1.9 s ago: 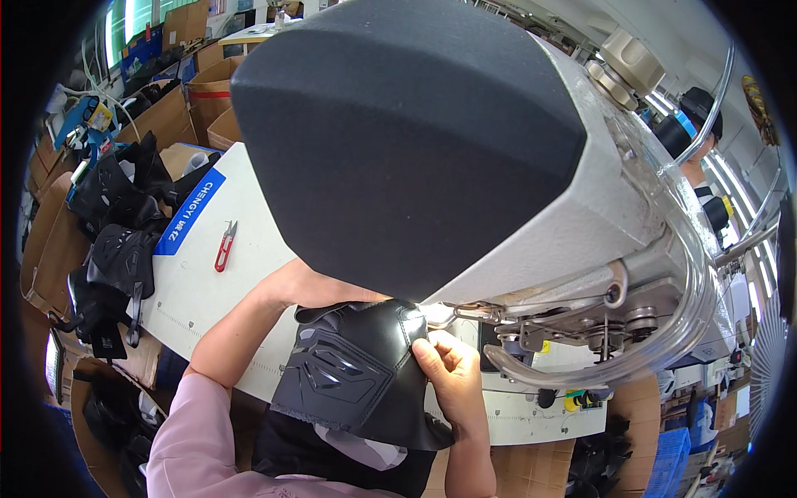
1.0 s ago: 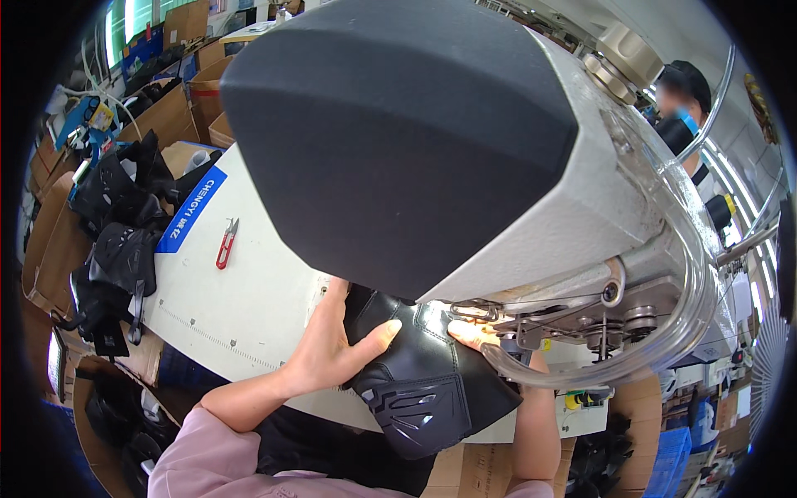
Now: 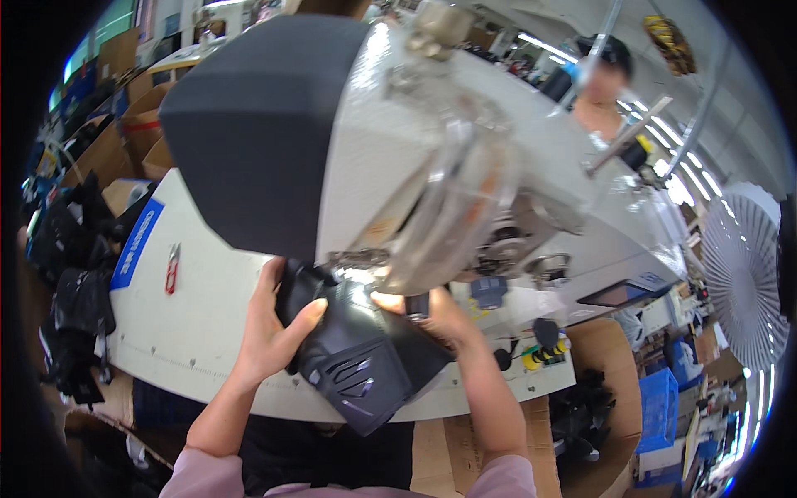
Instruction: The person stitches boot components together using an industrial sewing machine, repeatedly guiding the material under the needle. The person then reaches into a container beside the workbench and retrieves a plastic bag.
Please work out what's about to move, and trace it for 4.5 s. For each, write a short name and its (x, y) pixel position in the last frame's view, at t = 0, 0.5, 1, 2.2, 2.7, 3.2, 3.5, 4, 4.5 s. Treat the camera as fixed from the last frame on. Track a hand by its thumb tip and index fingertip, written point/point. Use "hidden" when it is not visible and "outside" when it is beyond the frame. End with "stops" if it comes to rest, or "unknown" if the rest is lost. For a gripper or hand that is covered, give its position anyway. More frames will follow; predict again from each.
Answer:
black boot upper: (356, 345) (355, 340) (323, 337) (333, 341) (351, 339) (362, 336) (371, 326) (374, 332) (368, 335)
left hand: (318, 305)/(298, 259) (321, 309)/(294, 259) (338, 380)/(315, 303) (323, 373)/(306, 309) (317, 363)/(297, 301) (183, 384)/(173, 367) (142, 410)/(149, 405) (118, 402)/(124, 399) (129, 396)/(124, 395)
right hand: (378, 301)/(382, 291) (384, 304)/(384, 291) (461, 314)/(450, 317) (425, 304)/(421, 304) (401, 292)/(410, 303) (422, 280)/(426, 291) (436, 260)/(429, 277) (427, 251)/(421, 270) (432, 263)/(424, 281)

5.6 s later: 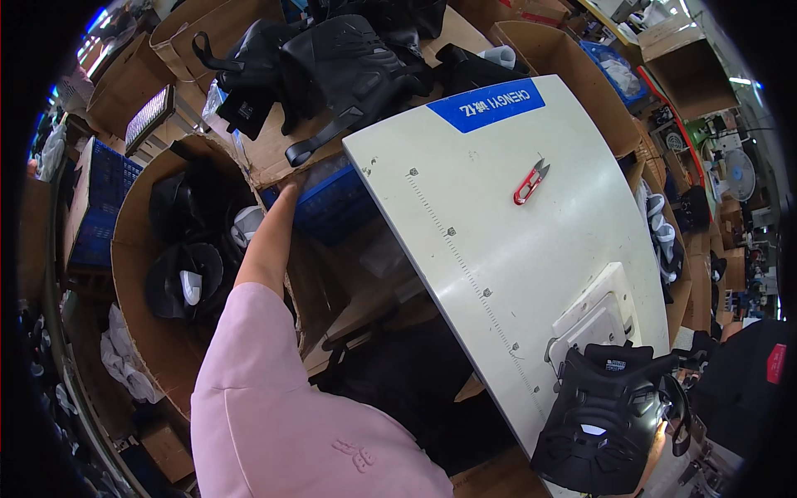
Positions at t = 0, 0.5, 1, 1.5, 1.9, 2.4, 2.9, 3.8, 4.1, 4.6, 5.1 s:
left hand: (305, 190)/(298, 188) (304, 189)/(296, 187) (321, 187)/(312, 186) (301, 187)/(295, 185) (319, 149)/(319, 142) (299, 150)/(309, 152) (284, 163)/(296, 154) (300, 162)/(309, 164) (263, 139)/(250, 112) (265, 164)/(262, 161) (256, 241)/(264, 227)
right hand: (652, 398)/(633, 398) (664, 410)/(645, 408) (666, 416)/(648, 416) (660, 427)/(651, 423) (604, 476)/(596, 473) (478, 451)/(479, 465) (436, 413)/(446, 425) (425, 401)/(431, 406) (429, 407)/(436, 415) (430, 404)/(437, 411) (429, 400)/(439, 410)

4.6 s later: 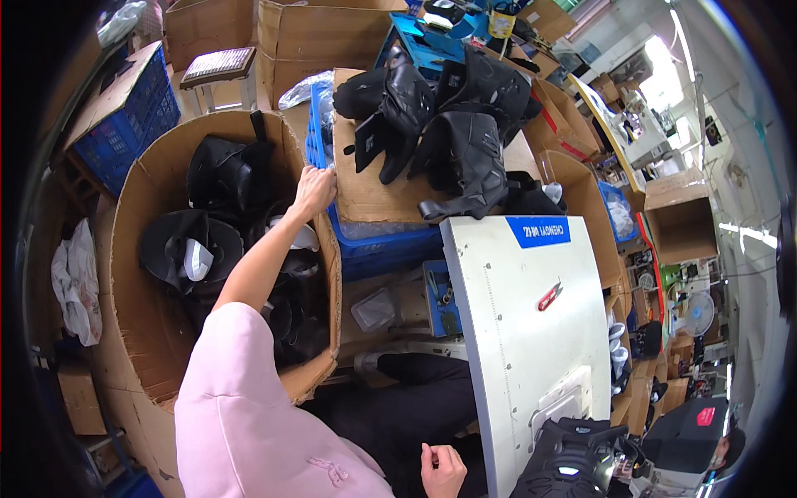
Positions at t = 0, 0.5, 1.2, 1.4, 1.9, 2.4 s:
clear plastic bag: hidden (350, 260) (472, 447) (481, 459) (424, 492) (439, 475)
left hand: (330, 185)/(329, 181) (329, 258)/(340, 249) (497, 400)/(503, 401) (533, 397)/(530, 402) (456, 490)/(464, 483) (444, 471)/(457, 463)
right hand: (429, 446)/(433, 453) (424, 443)/(432, 453) (476, 452)/(478, 439) (480, 474)/(480, 465) (438, 486)/(448, 477) (446, 476)/(456, 469)

